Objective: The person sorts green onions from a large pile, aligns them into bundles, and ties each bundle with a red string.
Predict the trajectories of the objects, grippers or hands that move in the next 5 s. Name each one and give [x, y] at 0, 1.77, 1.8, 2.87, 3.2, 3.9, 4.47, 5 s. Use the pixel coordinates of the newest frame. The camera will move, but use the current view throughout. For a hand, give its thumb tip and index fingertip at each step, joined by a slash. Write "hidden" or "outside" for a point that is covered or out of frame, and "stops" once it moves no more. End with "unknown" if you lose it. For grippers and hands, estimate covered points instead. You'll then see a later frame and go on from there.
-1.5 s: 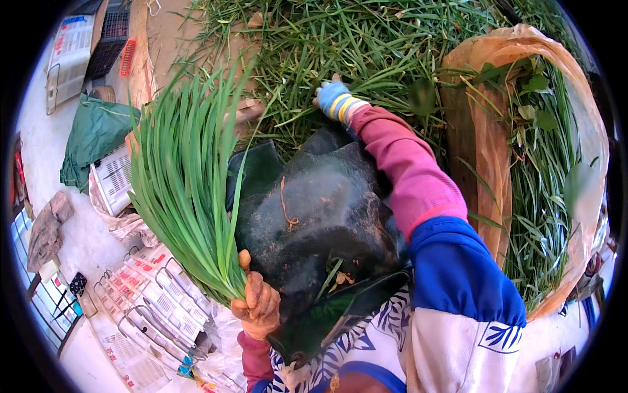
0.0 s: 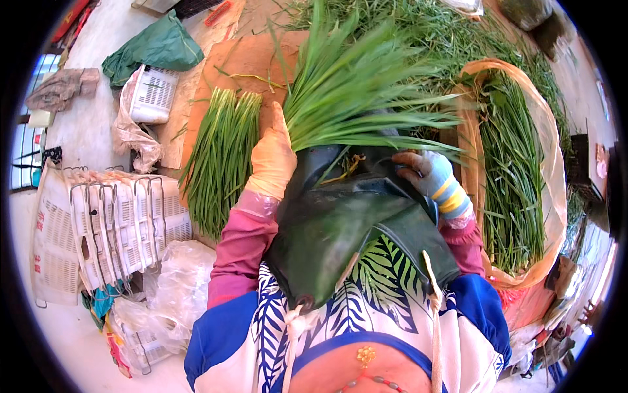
bunch of green onions: [353, 93] [348, 98] [346, 90] [358, 94] [345, 106] [339, 49] [194, 173] [216, 164]
left hand: [285, 143]/[274, 104] [294, 153]/[290, 117] [294, 153]/[290, 117] [300, 153]/[317, 122] [292, 148]/[295, 104] [328, 121]/[293, 87] [238, 118]/[220, 112] [249, 138]/[199, 124]
right hand: [402, 169]/[399, 159] [325, 100]/[322, 97] [321, 102]/[319, 98] [294, 109]/[295, 98] outside [345, 69]/[322, 68] [212, 123]/[177, 115] [237, 133]/[223, 135]

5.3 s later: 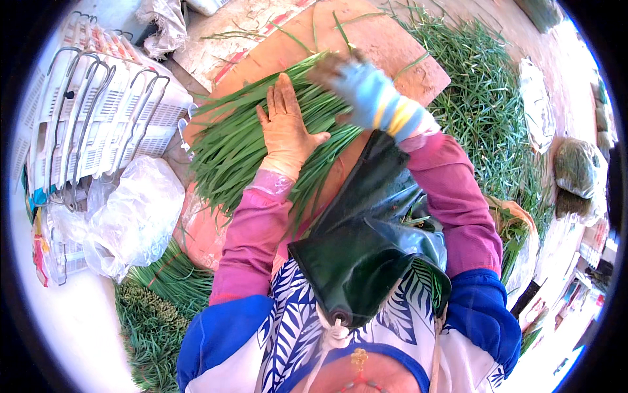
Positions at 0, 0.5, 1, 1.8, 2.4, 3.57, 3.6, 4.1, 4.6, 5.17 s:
bunch of green onions: [260, 128] [278, 128] [273, 126] [272, 127] [293, 122] [293, 122] [293, 122] [293, 133] [292, 145] [294, 147]
red string: hidden hidden [351, 170] [334, 148] [312, 136] [306, 145] [306, 146] [339, 157] [287, 123] [289, 161]
left hand: [327, 135]/[288, 74] [327, 134]/[300, 75] [333, 150]/[307, 82] [329, 144]/[307, 84] [266, 58]/[269, 54] [286, 66]/[282, 69] [284, 67]/[282, 69] [282, 74]/[284, 79] [273, 85]/[274, 88] [272, 88]/[273, 91]
right hand: [341, 103]/[323, 68] [363, 68]/[371, 55] [346, 125]/[344, 117] [352, 148]/[348, 141] [320, 144]/[320, 143] [321, 152]/[322, 148] [321, 153]/[322, 149] [340, 179]/[338, 174] [297, 134]/[298, 133] [303, 171]/[304, 165]

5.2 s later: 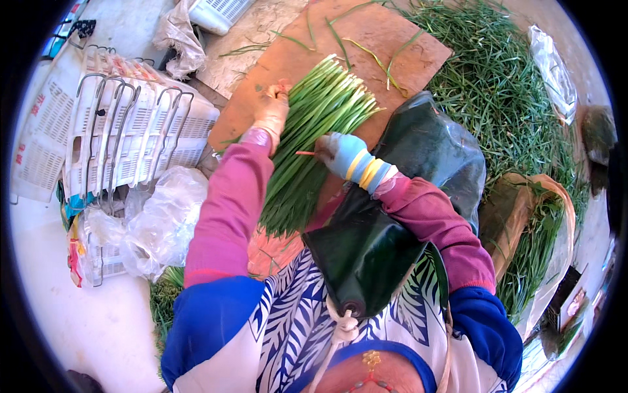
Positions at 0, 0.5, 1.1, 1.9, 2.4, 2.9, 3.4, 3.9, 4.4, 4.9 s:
bunch of green onions: [306, 138] [283, 139] [274, 151] [272, 151] [300, 147] [300, 148] [302, 147] [301, 138] [277, 149] [254, 151]
red string: [306, 153] [310, 135] [306, 103] [308, 103] [299, 110] [305, 104] [305, 113] [304, 121] [342, 149] hidden
left hand: [284, 90]/[286, 93] [296, 92]/[292, 99] [306, 99]/[307, 102] [303, 109]/[307, 104] [295, 104]/[298, 102] [305, 119]/[310, 114] [321, 142]/[281, 94] [324, 142]/[293, 98] [337, 174]/[311, 136] [295, 164]/[291, 147]
right hand: [317, 159]/[318, 154] [309, 144]/[308, 143] [316, 107]/[320, 106] [310, 105]/[315, 107] [301, 119]/[304, 112] [299, 126]/[306, 89] [299, 108]/[298, 109] [313, 137]/[314, 134] [293, 115]/[294, 92] [273, 130]/[287, 106]

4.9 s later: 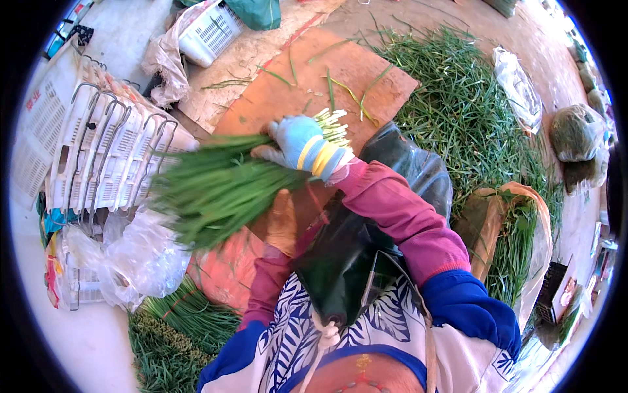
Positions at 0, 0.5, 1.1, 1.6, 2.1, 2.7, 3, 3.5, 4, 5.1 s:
bunch of green onions: [240, 177] [194, 137] [233, 152] [222, 122] [240, 89] [321, 114] [296, 142] stops
red string: hidden hidden hidden hidden hidden [282, 150] [287, 161] [284, 147] [277, 136] [302, 163]
left hand: [277, 191]/[273, 176] [261, 181]/[248, 164] [285, 185]/[272, 162] [282, 197]/[267, 169] [289, 196]/[271, 162] [290, 175]/[259, 128] [269, 170]/[236, 129] [206, 196]/[201, 185] [278, 183]/[276, 172] [245, 179]/[252, 181]
right hand: [258, 157]/[271, 136] [282, 161]/[285, 123] [296, 176]/[284, 139] [299, 181]/[292, 138] [293, 173]/[288, 145] [300, 167]/[293, 167] [321, 157]/[318, 152] [296, 172]/[290, 168] [275, 132]/[276, 137] [325, 190]/[327, 193]

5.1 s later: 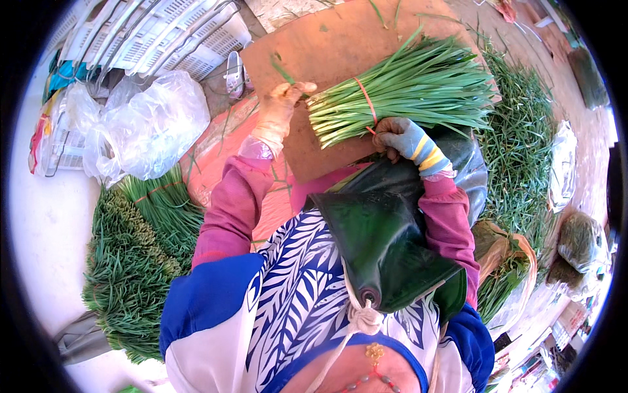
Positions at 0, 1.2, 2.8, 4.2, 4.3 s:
left hand: [301, 87]/[306, 93] [328, 93]/[338, 82] [225, 78]/[232, 73] [354, 105]/[353, 63] [350, 97]/[351, 62]
right hand: [379, 139]/[379, 143] [372, 137]/[370, 138] [371, 137]/[368, 137] [393, 121]/[395, 117] [393, 122]/[395, 117]

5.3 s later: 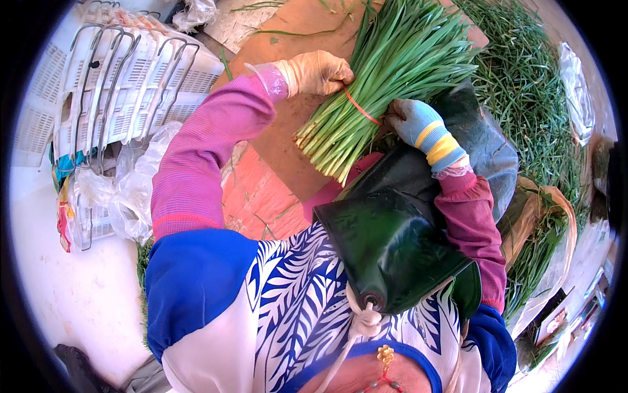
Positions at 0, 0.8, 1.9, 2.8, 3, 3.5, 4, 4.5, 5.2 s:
bunch of green onions: [388, 79] [388, 79] [340, 46] [352, 44] [374, 60] [391, 68] [402, 72] [396, 78] [377, 70]
red string: [361, 108] [365, 106] [313, 85] [314, 68] [342, 95] [361, 112] [367, 117] [374, 124] [353, 101]
left hand: [340, 90]/[350, 84] [350, 99]/[361, 86] [316, 96]/[287, 57] [335, 110]/[289, 53] [348, 123]/[312, 62] [368, 131]/[327, 72] [358, 121]/[342, 86] [358, 134]/[327, 66] [377, 51]/[370, 53]
right hand: [390, 118]/[391, 113] [382, 113]/[386, 110] [281, 33]/[284, 36] [326, 75]/[326, 80] [352, 120]/[351, 121] [370, 144]/[368, 144] [352, 134]/[349, 136] [416, 110]/[411, 115] [472, 138]/[471, 113]

